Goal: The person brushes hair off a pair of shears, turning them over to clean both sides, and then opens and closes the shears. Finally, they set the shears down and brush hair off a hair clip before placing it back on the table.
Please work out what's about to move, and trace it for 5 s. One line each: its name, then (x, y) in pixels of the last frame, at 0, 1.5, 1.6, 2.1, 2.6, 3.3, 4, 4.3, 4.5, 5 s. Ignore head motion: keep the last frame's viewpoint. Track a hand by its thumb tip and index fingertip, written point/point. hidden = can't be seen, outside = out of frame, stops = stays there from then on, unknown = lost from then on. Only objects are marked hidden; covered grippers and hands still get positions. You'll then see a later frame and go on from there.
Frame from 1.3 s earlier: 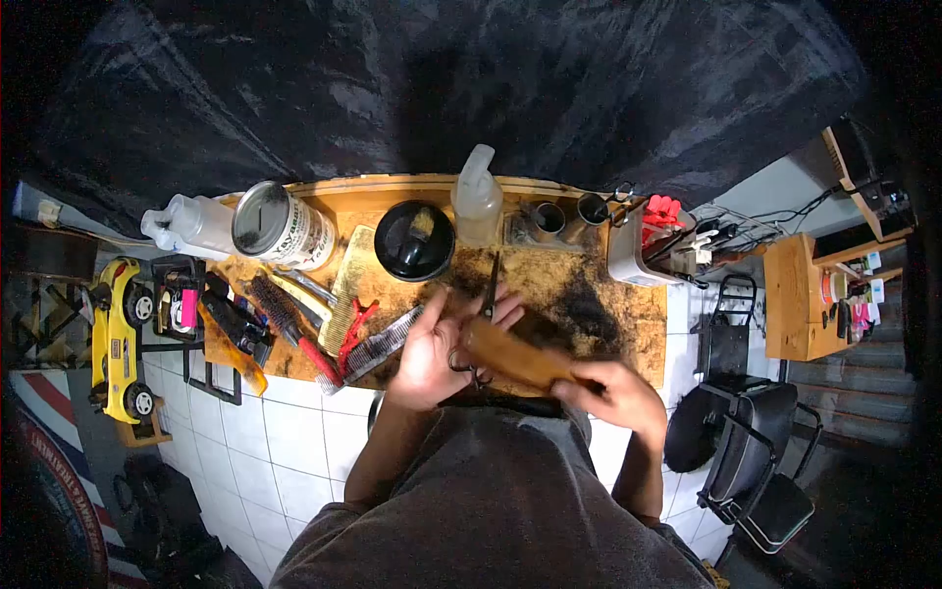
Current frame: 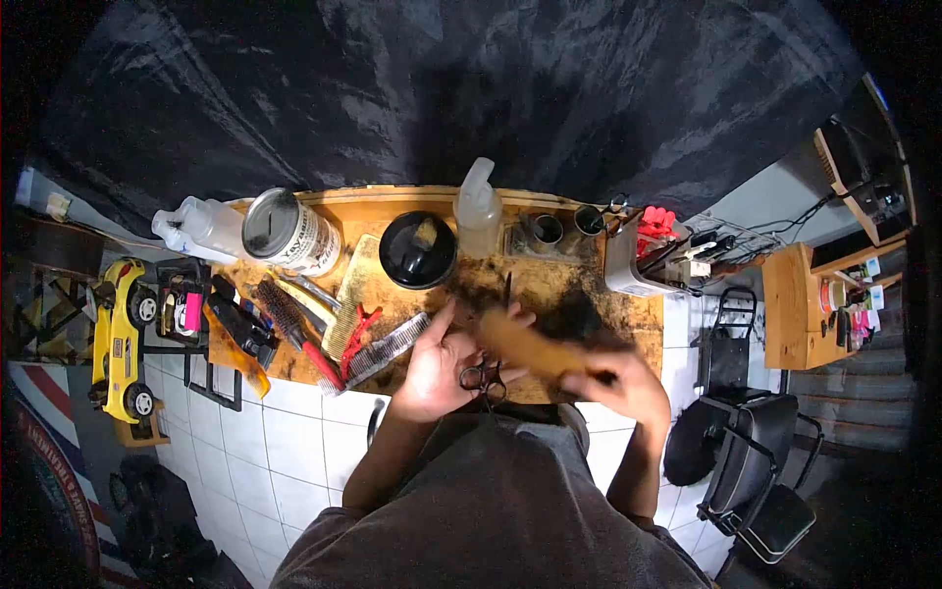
black barber shears: (496, 342) (495, 349) (504, 342) (523, 343) (528, 345) (507, 345) (440, 342) (429, 339) (421, 335) (443, 337)
wooden bristle brush: (539, 350) (546, 364) (558, 386) (593, 384) (581, 347) (590, 326) (492, 367) (524, 357) (468, 369) (499, 387)
left hand: (446, 297)/(516, 305) (487, 349)/(501, 340) (495, 345)/(511, 335) (520, 345)/(527, 329) (533, 347)/(521, 336) (498, 346)/(489, 338) (449, 351)/(442, 332) (419, 341)/(419, 325) (428, 349)/(430, 333) (439, 343)/(438, 325)
right hand: (571, 379)/(571, 348) (581, 399)/(588, 359) (591, 419)/(591, 380) (618, 419)/(615, 380) (605, 400)/(611, 351) (585, 384)/(611, 345) (502, 423)/(522, 383) (519, 407)/(547, 374) (477, 423)/(498, 388) (504, 436)/(523, 403)

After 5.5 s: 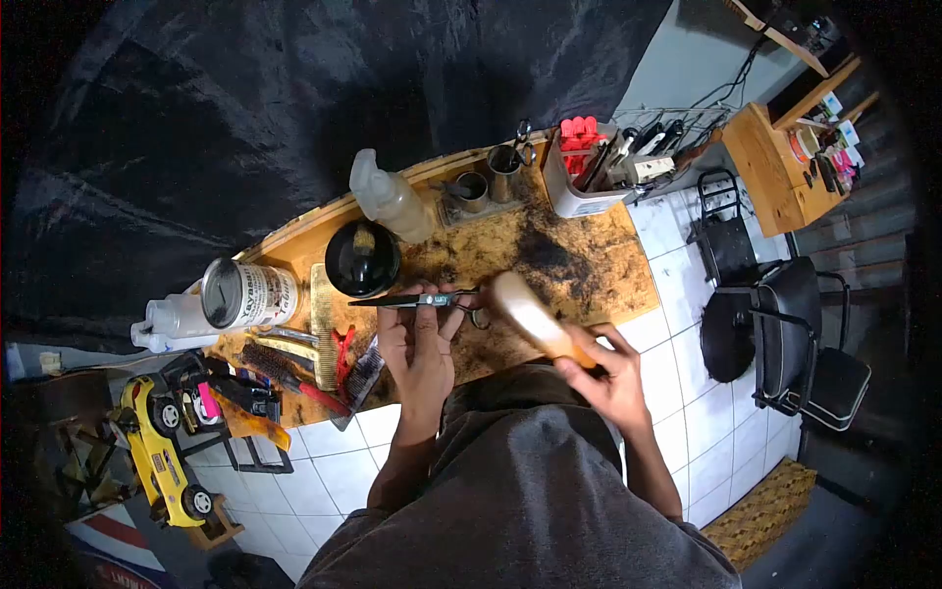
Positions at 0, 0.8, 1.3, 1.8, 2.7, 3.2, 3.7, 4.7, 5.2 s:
black barber shears: (430, 299) (470, 278) (483, 296) (517, 316) (524, 311) (512, 304) (501, 321) (514, 314) (496, 304)
wooden bristle brush: (542, 321) (570, 247) (525, 288) (570, 251) (578, 241) (592, 229) (544, 278) (584, 240) (561, 244)
left hand: (426, 307)/(419, 288) (485, 297)/(495, 269) (483, 309)/(494, 293) (421, 300)/(524, 299) (504, 324)/(530, 308) (503, 325)/(522, 308) (489, 311)/(513, 299) (500, 318)/(520, 300) (486, 292)/(505, 268)
right hand: (558, 369)/(569, 328) (571, 305)/(575, 274) (554, 327)/(554, 284) (586, 302)/(590, 281) (597, 285)/(604, 262) (601, 276)/(614, 246) (569, 312)/(573, 277) (603, 274)/(617, 247) (588, 283)/(596, 256)

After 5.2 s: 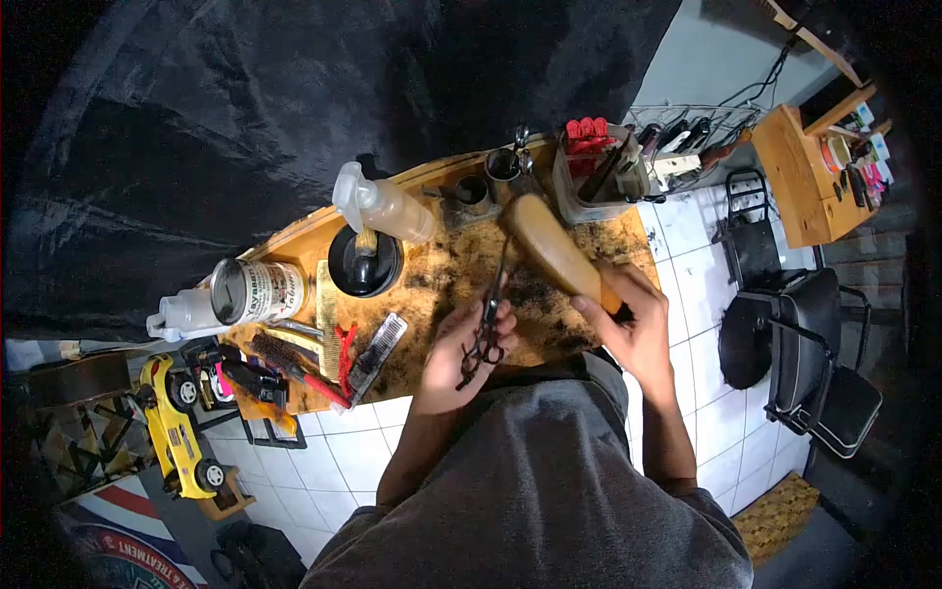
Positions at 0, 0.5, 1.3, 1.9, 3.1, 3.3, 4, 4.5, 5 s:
black barber shears: (489, 315) (490, 305) (493, 282) (516, 355) (495, 323) (494, 331) (498, 330) (483, 319) (489, 307)
wooden bristle brush: (559, 256) (530, 300) (571, 267) (611, 245) (579, 273) (554, 310) (552, 301) (546, 320) (556, 284)
left hand: (478, 304)/(502, 278) (470, 288)/(497, 271) (488, 290)/(497, 257) (435, 335)/(531, 351) (478, 342)/(499, 320) (478, 344)/(499, 322) (482, 339)/(501, 316) (469, 334)/(487, 313) (472, 322)/(497, 297)
right hand: (585, 301)/(597, 271) (560, 336)/(574, 300) (546, 335)/(550, 301) (566, 301)/(576, 291) (583, 315)/(610, 288) (572, 347)/(593, 307) (572, 340)/(590, 303) (569, 356)/(587, 321) (566, 336)/(583, 309)

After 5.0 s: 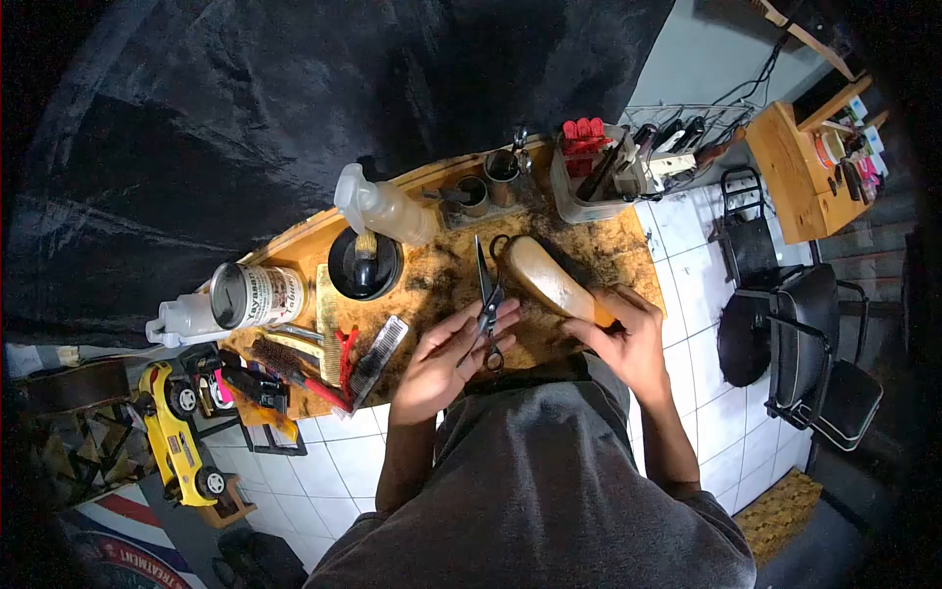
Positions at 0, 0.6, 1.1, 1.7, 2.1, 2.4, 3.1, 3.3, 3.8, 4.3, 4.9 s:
black barber shears: (490, 306) (488, 285) (483, 285) (481, 293) (473, 286) (468, 293) (473, 293) (484, 317) (489, 317) (492, 315) (494, 308)
wooden bristle brush: (556, 283) (525, 339) (532, 348) (545, 304) (535, 327) (539, 349) (527, 379) (535, 304) (569, 257) (586, 253) (522, 309)
left hand: (474, 322)/(498, 297) (424, 286)/(491, 277) (390, 295)/(491, 271) (388, 303)/(489, 285) (378, 306)/(476, 278) (378, 305)/(471, 274) (385, 300)/(479, 268) (400, 304)/(486, 285) (432, 308)/(496, 295) (492, 338)/(477, 279) (493, 341)/(476, 284)
right hand: (568, 334)/(583, 307) (544, 369)/(553, 337) (557, 372)/(564, 336) (564, 346)/(576, 301) (560, 360)/(567, 322) (564, 375)/(570, 338) (552, 389)/(555, 350) (558, 339)/(579, 301) (585, 297)/(606, 267) (591, 298)/(605, 273) (547, 345)/(552, 312)

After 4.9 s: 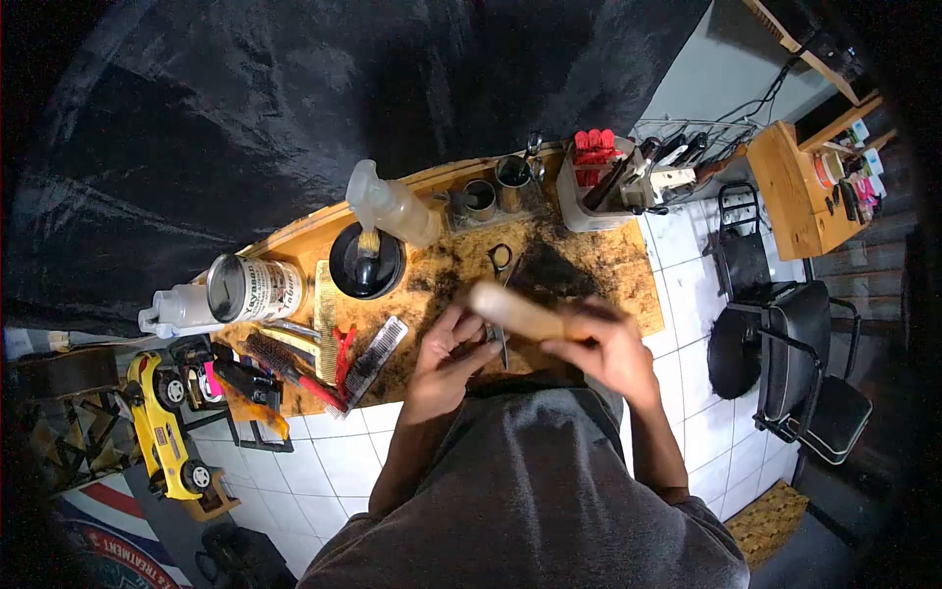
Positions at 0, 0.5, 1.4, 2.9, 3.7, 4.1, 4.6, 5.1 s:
black barber shears: (497, 312) (491, 314) (488, 312) (483, 301) (454, 296) (471, 324) (466, 349) (421, 354)
wooden bristle brush: (525, 315) (551, 266) (562, 242) (518, 311) (525, 378) (531, 331) (527, 293) (470, 335)
left hand: (495, 346)/(480, 288) (494, 355)/(482, 290) (490, 350)/(491, 301) (393, 292)/(472, 280) (425, 312)/(447, 277) (478, 346)/(483, 294) (470, 383)/(487, 316) (352, 338)/(435, 303)
right hand: (549, 351)/(555, 319) (570, 312)/(588, 274) (582, 291)/(598, 260) (553, 348)/(558, 314) (563, 398)/(557, 364) (559, 360)/(560, 326) (550, 337)/(566, 299) (504, 380)/(512, 337)

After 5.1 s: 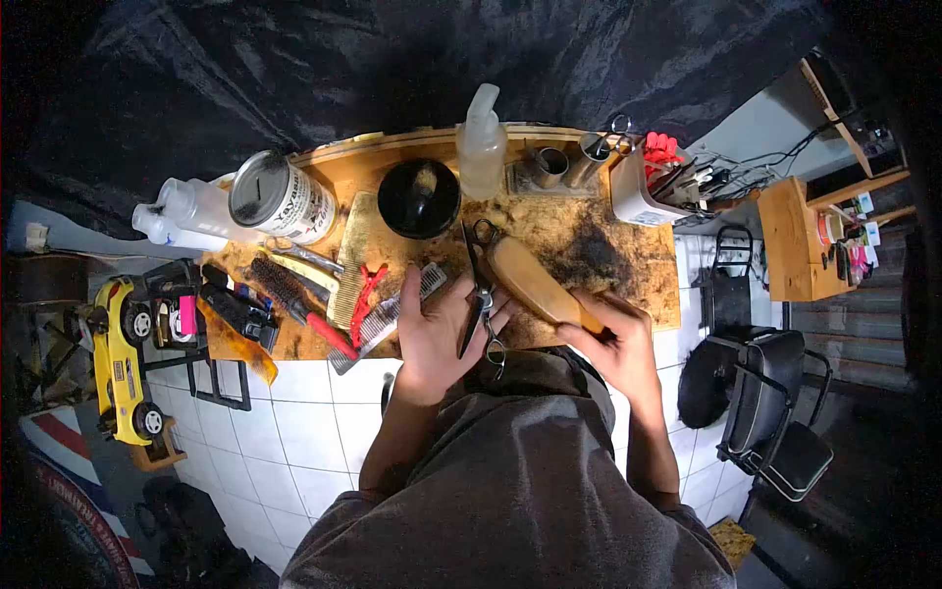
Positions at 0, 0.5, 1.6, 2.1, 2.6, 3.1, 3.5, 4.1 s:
black barber shears: (481, 297) (439, 309) (540, 329) (604, 298) (650, 255) (576, 280) (570, 295) (597, 320)
wooden bristle brush: (539, 286) (524, 286) (469, 263) stops
left hand: (412, 265)/(502, 250) (412, 290)/(460, 270) (460, 266)/(564, 293) (530, 246)/(611, 270) (602, 238)/(645, 265) (496, 184)/(585, 184) (500, 185)/(591, 189) (507, 189)/(611, 208)
right hand: (560, 338)/(572, 297) (546, 328)/(561, 296) (583, 354)/(590, 301) (587, 360)/(626, 274) (629, 316)/(636, 249) (593, 324)/(600, 275) (590, 321)/(592, 285) (634, 387)/(564, 344)

